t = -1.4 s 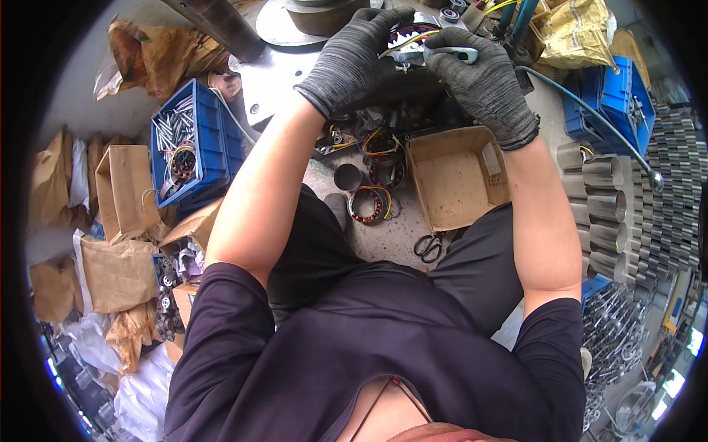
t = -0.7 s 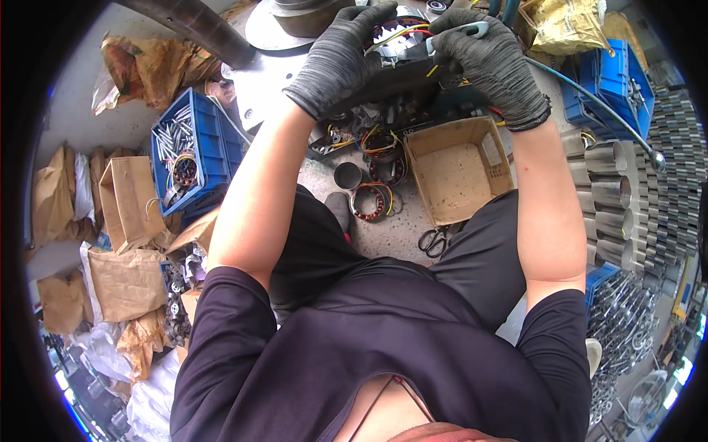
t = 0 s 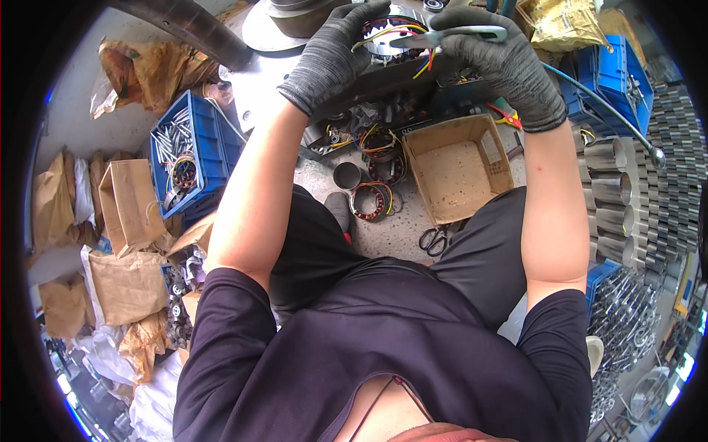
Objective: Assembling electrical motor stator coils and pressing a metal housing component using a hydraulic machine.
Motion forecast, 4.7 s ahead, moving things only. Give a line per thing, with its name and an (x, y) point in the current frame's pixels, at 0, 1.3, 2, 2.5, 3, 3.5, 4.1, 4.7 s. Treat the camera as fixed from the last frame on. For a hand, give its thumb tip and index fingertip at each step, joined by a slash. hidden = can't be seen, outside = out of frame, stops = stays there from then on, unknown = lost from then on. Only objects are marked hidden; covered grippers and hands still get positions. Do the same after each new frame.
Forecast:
utility knife with pale green handle: (451, 35) (446, 67) (445, 79) (446, 60) (433, 69) (435, 65) (453, 68) (458, 64)
left hand: (384, 53)/(385, 2) (400, 49)/(386, 4) (377, 44)/outside (382, 45)/outside (381, 42)/outside (387, 45)/outside (388, 46)/outside (396, 48)/outside
right hand: (443, 57)/(432, 35) (428, 71)/(429, 58) (437, 85)/(426, 65) (437, 64)/(436, 50) (420, 73)/(422, 58) (427, 68)/(427, 58) (443, 72)/(441, 56) (452, 78)/(444, 57)

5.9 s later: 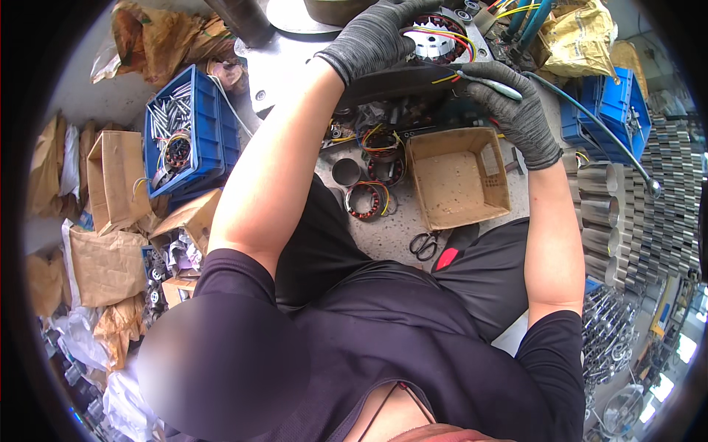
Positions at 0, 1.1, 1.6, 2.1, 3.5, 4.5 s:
utility knife with pale green handle: (476, 80) (458, 49) (474, 41) (474, 56) (488, 55) (480, 87)
left hand: (410, 44)/(442, 5) (437, 76)/(440, 12) (439, 75)/(446, 15) (441, 66)/(451, 17) (431, 59)/(453, 12) (416, 46)/(447, 22)
right hand: (470, 91)/(464, 71) (443, 50)/(449, 40) (459, 45)/(460, 42) (451, 66)/(452, 60) (468, 55)/(467, 51) (474, 97)/(464, 75)

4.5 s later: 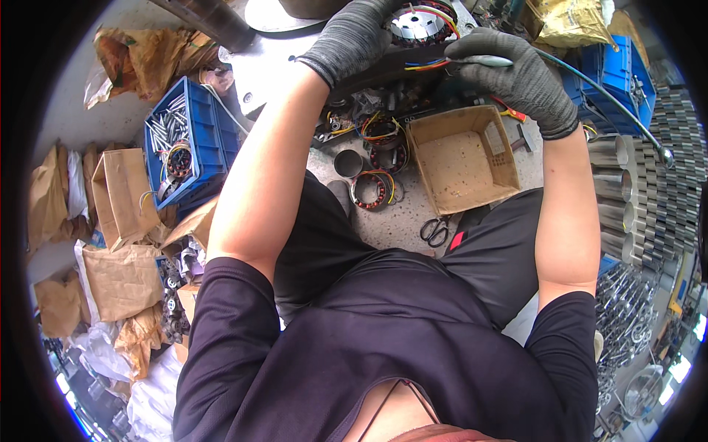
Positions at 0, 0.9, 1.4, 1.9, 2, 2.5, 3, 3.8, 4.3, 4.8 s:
ring-shaped motor stator with colored wires: (420, 22) (422, 21) (421, 21) (420, 20) (418, 20) (410, 21) (414, 24) (408, 20) (405, 19) (416, 25)
utility knife with pale green handle: (467, 61) (471, 47) (469, 49) (468, 52) (464, 56) (470, 43) (450, 25) (465, 45) (473, 49) (439, 32)
left hand: (396, 28)/outside (395, 42)/outside (389, 34)/outside (404, 38)/outside (407, 39)/outside (383, 25)/outside (419, 40)/outside (400, 35)/outside (397, 33)/outside (420, 42)/outside
right hand: (461, 72)/(448, 49) (463, 60)/(453, 43) (460, 60)/(452, 44) (461, 65)/(453, 46) (458, 66)/(449, 46) (459, 50)/(455, 33) (434, 27)/(434, 20) (458, 46)/(450, 38) (465, 50)/(458, 38) (433, 28)/(433, 22)

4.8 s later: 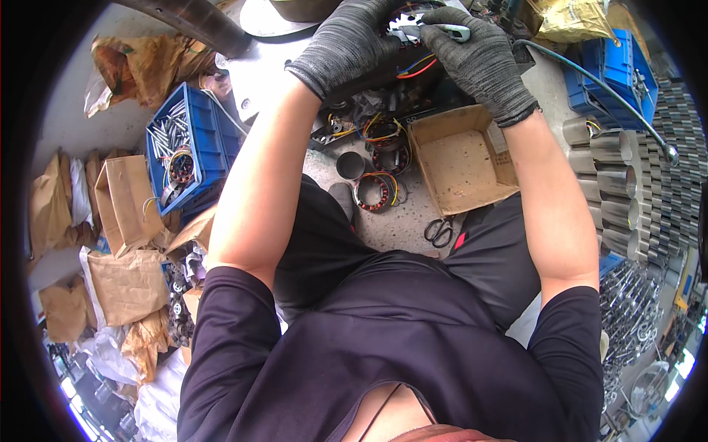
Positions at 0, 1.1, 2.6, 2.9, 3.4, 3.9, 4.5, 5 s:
utility knife with pale green handle: (436, 31) (464, 58) (456, 76) (477, 52) (446, 24) (470, 16) (466, 26) hidden
left hand: (416, 42)/outside (413, 41)/outside (408, 39)/outside (407, 30)/outside (403, 31)/outside (413, 38)/outside (379, 32)/outside (395, 40)/outside
right hand: (429, 27)/(428, 21) (461, 67)/(449, 47) (456, 84)/(444, 63) (469, 60)/(462, 42) (440, 25)/(442, 19) (450, 20)/(451, 22) (451, 25)/(455, 20) (436, 18)/(436, 22)

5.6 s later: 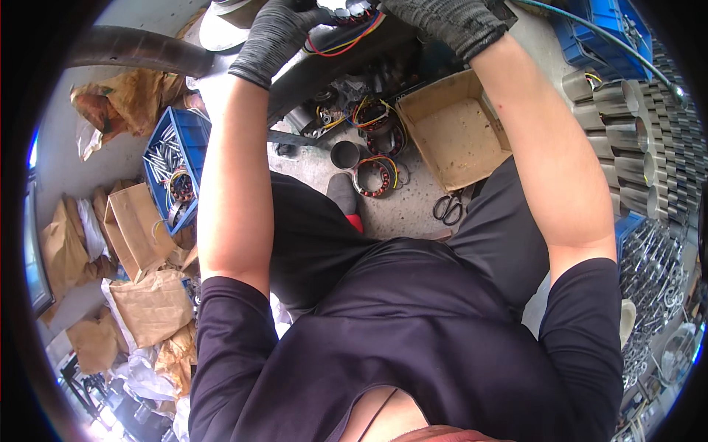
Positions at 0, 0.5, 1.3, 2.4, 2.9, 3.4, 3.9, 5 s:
ring-shaped motor stator with colored wires: (348, 7) (346, 10) outside outside outside outside outside (331, 6)
utility knife with pale green handle: hidden hidden (404, 15) (438, 10) outside outside outside outside
left hand: (340, 17)/outside (335, 17)/outside (337, 20)/outside (364, 15)/outside (331, 6)/outside (328, 19)/outside (327, 28)/outside (326, 32)/(299, 4)
right hand: outside outside (404, 28)/(380, 10) (436, 24)/(419, 5) outside outside (431, 3)/outside outside

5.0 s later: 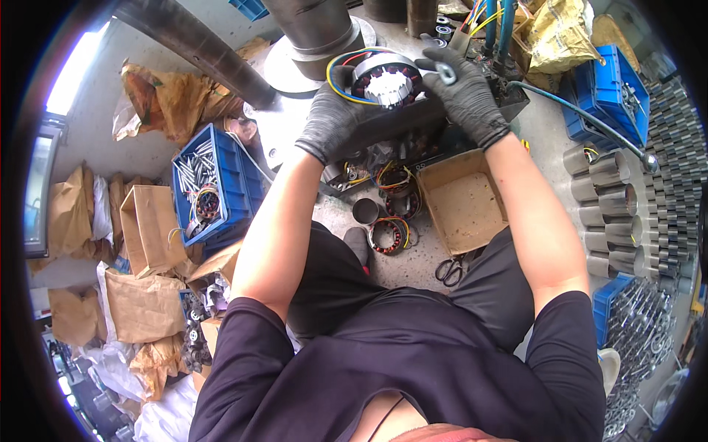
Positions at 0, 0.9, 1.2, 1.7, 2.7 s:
ring-shaped motor stator with colored wires: (386, 81) (380, 78) (384, 79) (364, 71) (295, 55)
utility knife with pale green handle: (438, 67) (412, 64) (429, 56) (470, 71) hidden
left hand: (379, 103)/(361, 72) (383, 98)/(372, 57) (390, 104)/(376, 61) (362, 96)/(360, 79) (299, 83)/(282, 57)
right hand: (419, 73)/(424, 56) (401, 79)/(404, 69) (417, 62)/(429, 66) (457, 68)/(462, 60) (341, 137)/(323, 126)

